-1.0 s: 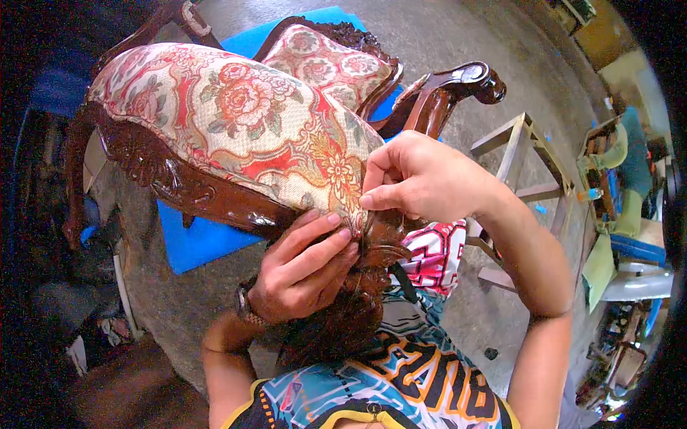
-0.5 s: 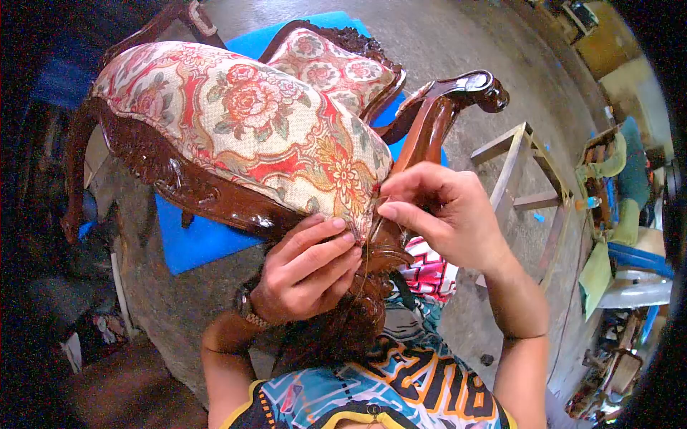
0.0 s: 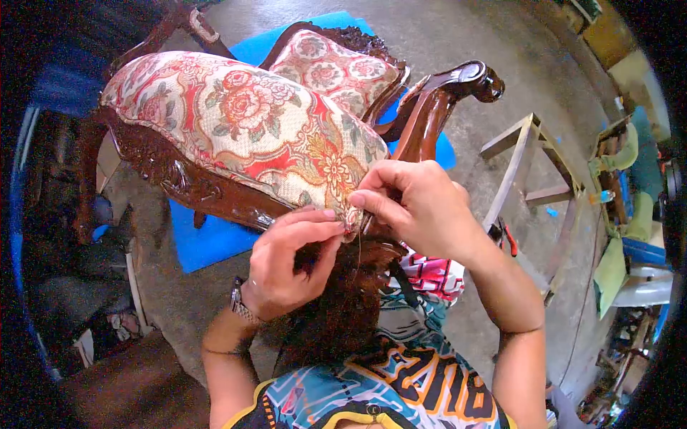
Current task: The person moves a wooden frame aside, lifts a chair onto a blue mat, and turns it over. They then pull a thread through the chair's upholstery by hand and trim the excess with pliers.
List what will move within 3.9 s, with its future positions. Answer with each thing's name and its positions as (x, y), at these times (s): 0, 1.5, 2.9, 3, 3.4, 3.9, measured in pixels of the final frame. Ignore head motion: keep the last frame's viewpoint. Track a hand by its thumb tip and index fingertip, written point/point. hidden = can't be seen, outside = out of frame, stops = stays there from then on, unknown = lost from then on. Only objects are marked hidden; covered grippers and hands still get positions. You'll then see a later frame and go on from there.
thin tan thread with needle: (360, 238) (352, 269) (351, 282) (349, 277) (340, 285) (320, 266)
left hand: (334, 238)/(331, 228) (394, 409)/(409, 401) (357, 233)/(334, 226) (349, 225)/(330, 223) (340, 228)/(343, 222) (352, 288)/(359, 263)
right hand: (357, 200)/(369, 198) (533, 277)/(534, 245) (548, 318)/(548, 321) (544, 317)/(544, 320) (537, 318)/(537, 321) (535, 328)/(535, 330)

